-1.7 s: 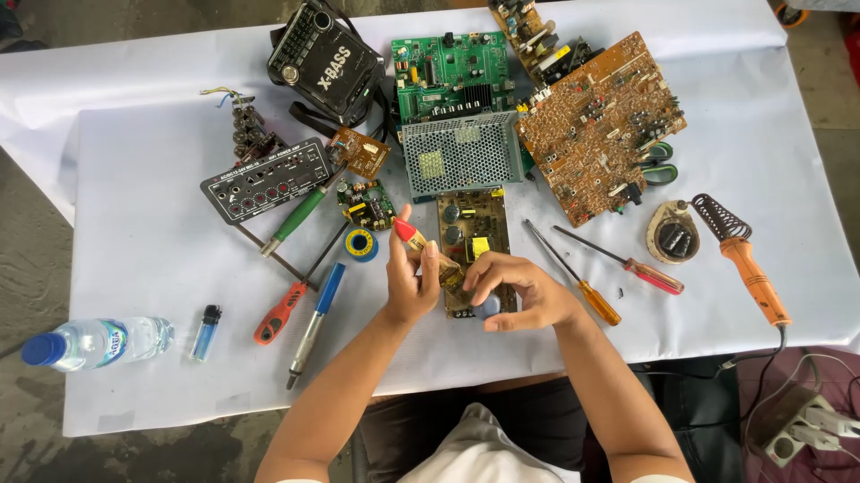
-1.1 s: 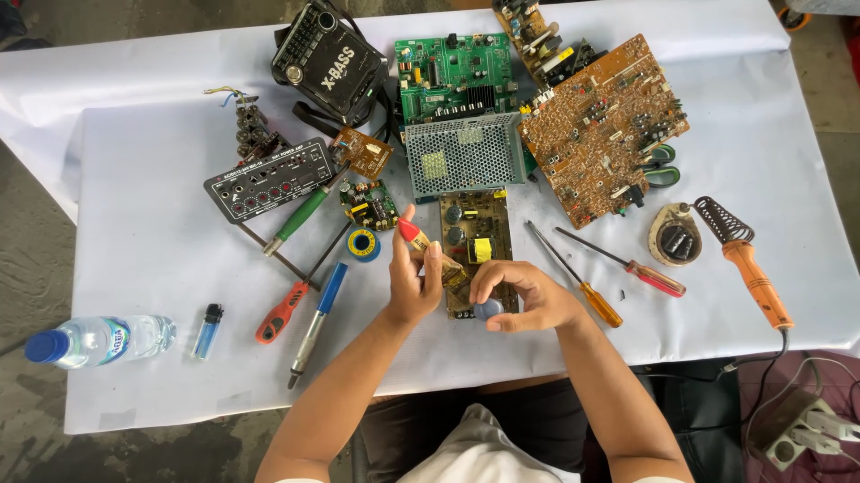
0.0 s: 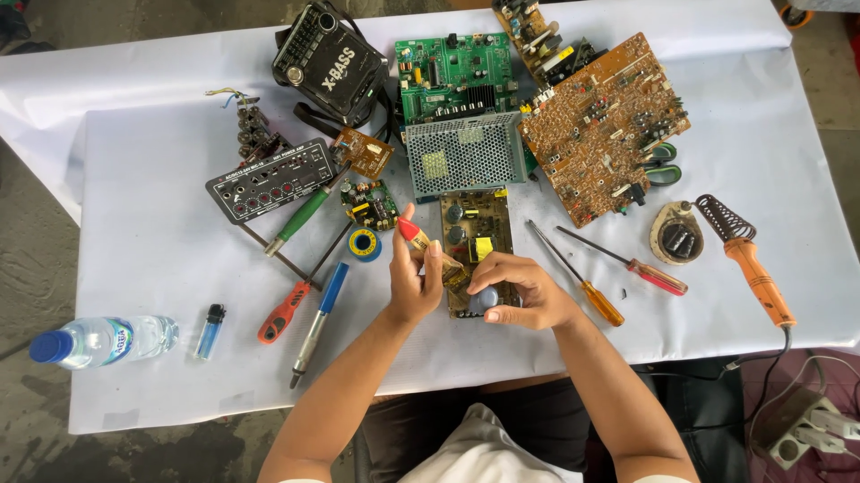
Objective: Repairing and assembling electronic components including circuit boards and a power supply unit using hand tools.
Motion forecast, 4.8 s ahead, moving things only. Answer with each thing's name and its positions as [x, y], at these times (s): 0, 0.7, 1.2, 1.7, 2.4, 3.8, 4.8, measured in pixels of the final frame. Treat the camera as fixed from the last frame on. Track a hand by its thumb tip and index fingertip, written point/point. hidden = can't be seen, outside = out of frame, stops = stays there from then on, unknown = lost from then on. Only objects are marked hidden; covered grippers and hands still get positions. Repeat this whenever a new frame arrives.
right hand: [481, 316]/[470, 294] [479, 330]/[469, 307] [479, 331]/[481, 303] [481, 328]/[474, 308] [473, 319]/[458, 301] [465, 317]/[464, 290] [462, 317]/[461, 290]

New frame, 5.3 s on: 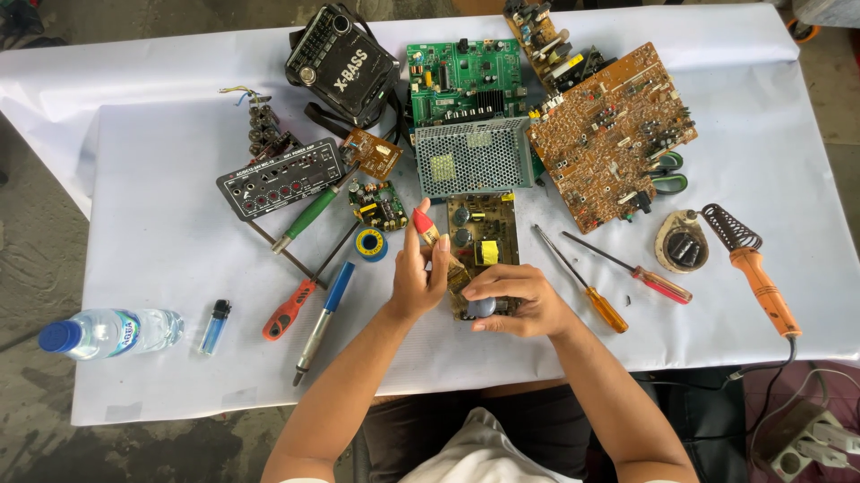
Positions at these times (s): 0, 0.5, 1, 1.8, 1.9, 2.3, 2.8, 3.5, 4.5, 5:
blue-handled screwdriver: [481, 307] [476, 308] [474, 313] [467, 311] [467, 310] [468, 314] [465, 315] [472, 314] stops
right hand: [469, 326]/[465, 299] [471, 326]/[470, 314] [473, 331]/[474, 314] [470, 320]/[462, 320] [474, 322]/[458, 322] [483, 319]/[459, 326] [479, 334]/[464, 316] [478, 326]/[463, 317] [480, 325]/[464, 313] [476, 321]/[454, 310]

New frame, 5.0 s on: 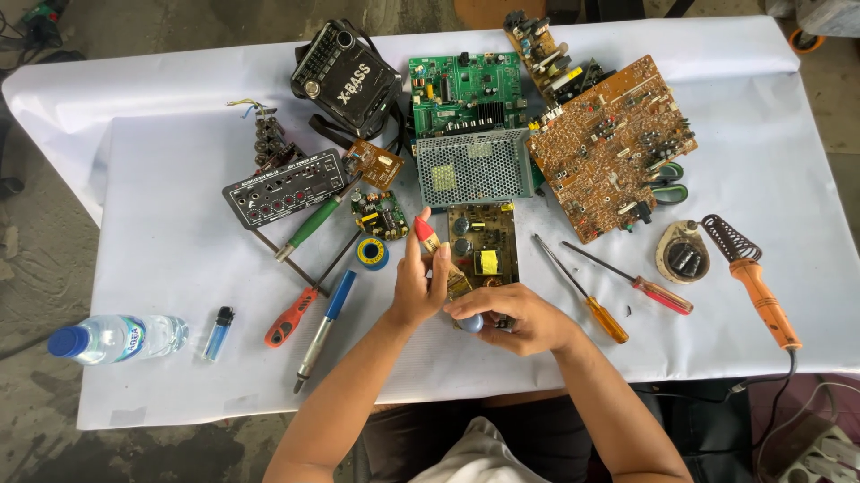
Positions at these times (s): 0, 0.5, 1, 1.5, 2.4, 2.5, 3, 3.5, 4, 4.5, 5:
small wooden brush with red-tipped handle: [437, 251] [437, 252] [437, 260] [448, 266] stops
blue-handled screwdriver: [470, 322] [473, 323] [518, 304] [517, 303] [517, 318] [517, 318] [517, 322] [512, 326] [516, 314] stops
left hand: [444, 250]/[432, 208] [445, 251]/[433, 210] [441, 255]/[428, 216] [456, 266]/[443, 225] stops
right hand: [474, 331]/[452, 319] [467, 335]/[457, 320] [506, 319]/[504, 290] [504, 314]/[503, 288] [528, 321]/[506, 310] [530, 323]/[512, 313] [519, 337]/[506, 325] [507, 351]/[502, 329] [512, 332]/[506, 312] [517, 325]/[509, 310] [513, 325]/[506, 312]

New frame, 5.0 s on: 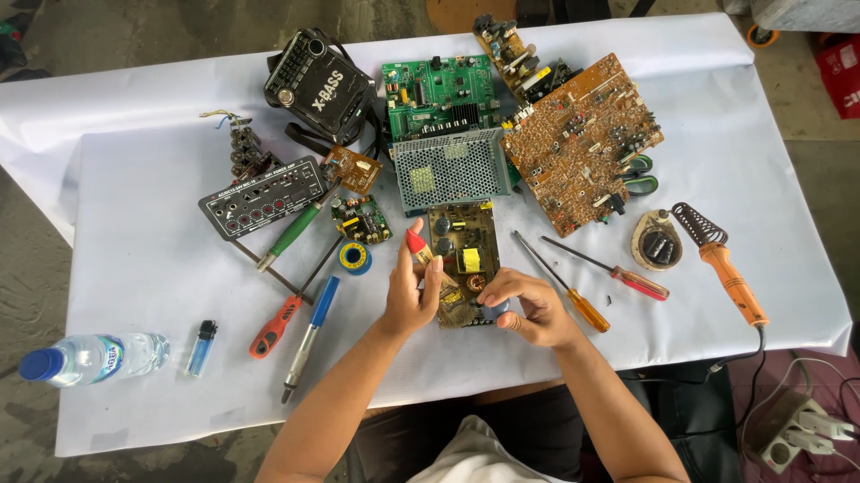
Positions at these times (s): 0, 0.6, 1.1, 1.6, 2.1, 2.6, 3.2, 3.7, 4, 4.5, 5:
right hand: [496, 320]/[488, 307] [490, 340]/[489, 332] [496, 330]/[489, 327] [499, 335]/[482, 330] [496, 333]/[488, 318] [497, 325]/[488, 317] [491, 333]/[491, 320] [492, 336]/[474, 318] [493, 342]/[478, 317] [504, 320]/[493, 299] [495, 318]/[483, 299]

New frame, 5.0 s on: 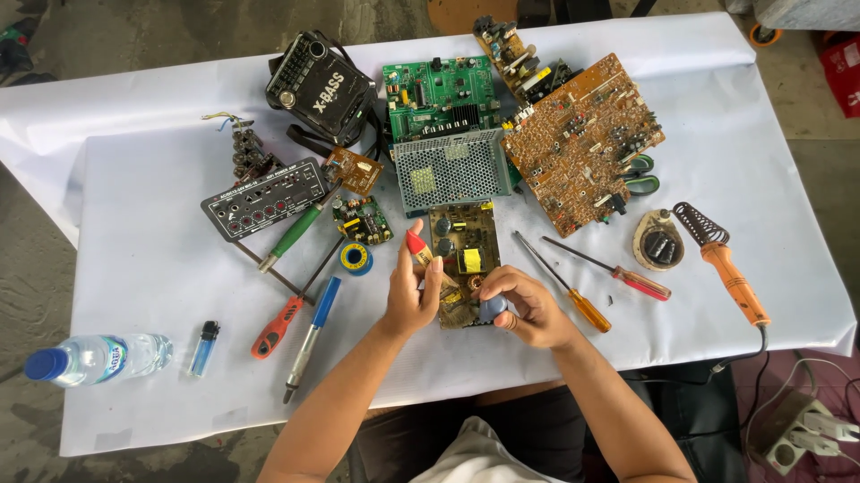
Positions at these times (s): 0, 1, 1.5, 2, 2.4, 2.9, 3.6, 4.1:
small wooden brush with red-tipped handle: [430, 264] [430, 265] [432, 265] [441, 275] [440, 275] [447, 274] [444, 280] [430, 278]
left hand: [437, 263]/[421, 223] [437, 263]/[421, 222] [439, 263]/[423, 223] [453, 278]/[439, 234] [452, 277]/[441, 234] [459, 282]/[452, 237] [455, 283]/[445, 241] [440, 281]/[421, 237]
right hand: [496, 319]/[484, 299] [491, 332]/[478, 324] [494, 329]/[494, 312] [490, 325]/[474, 313] [497, 316]/[475, 305] [494, 314]/[472, 302] [494, 317]/[477, 307] [488, 330]/[477, 311]

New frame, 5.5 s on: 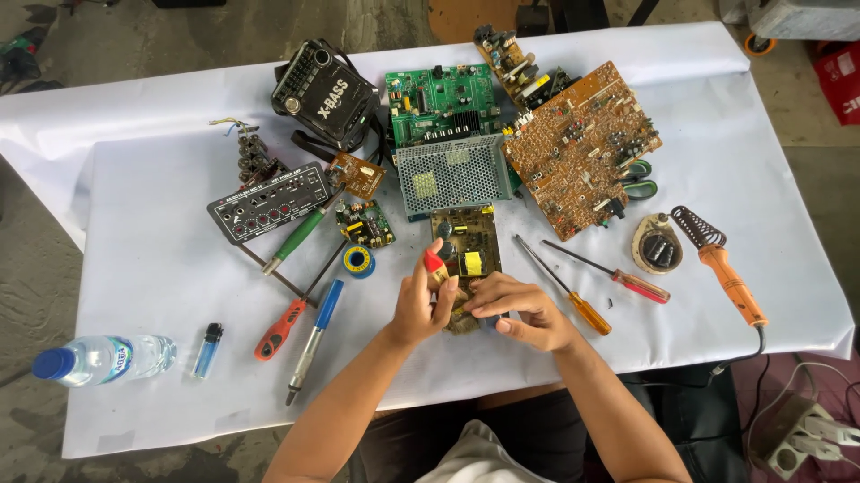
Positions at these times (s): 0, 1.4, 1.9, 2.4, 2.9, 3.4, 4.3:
small wooden brush with red-tipped handle: [441, 280] [435, 272] [437, 271] [437, 273] [431, 275] [427, 268] [431, 273]
left hand: [451, 284]/[440, 242] [443, 272]/[432, 233] [445, 273]/[435, 232] [443, 273]/[432, 233] [440, 272]/[425, 233] [436, 267]/[421, 230] [444, 271]/[426, 231]
right hand: [497, 326]/[474, 317] [493, 323]/[471, 314] [492, 338]/[470, 337] [490, 346]/[470, 336] [509, 312]/[493, 303] [502, 318]/[485, 309] [497, 315]/[481, 295]

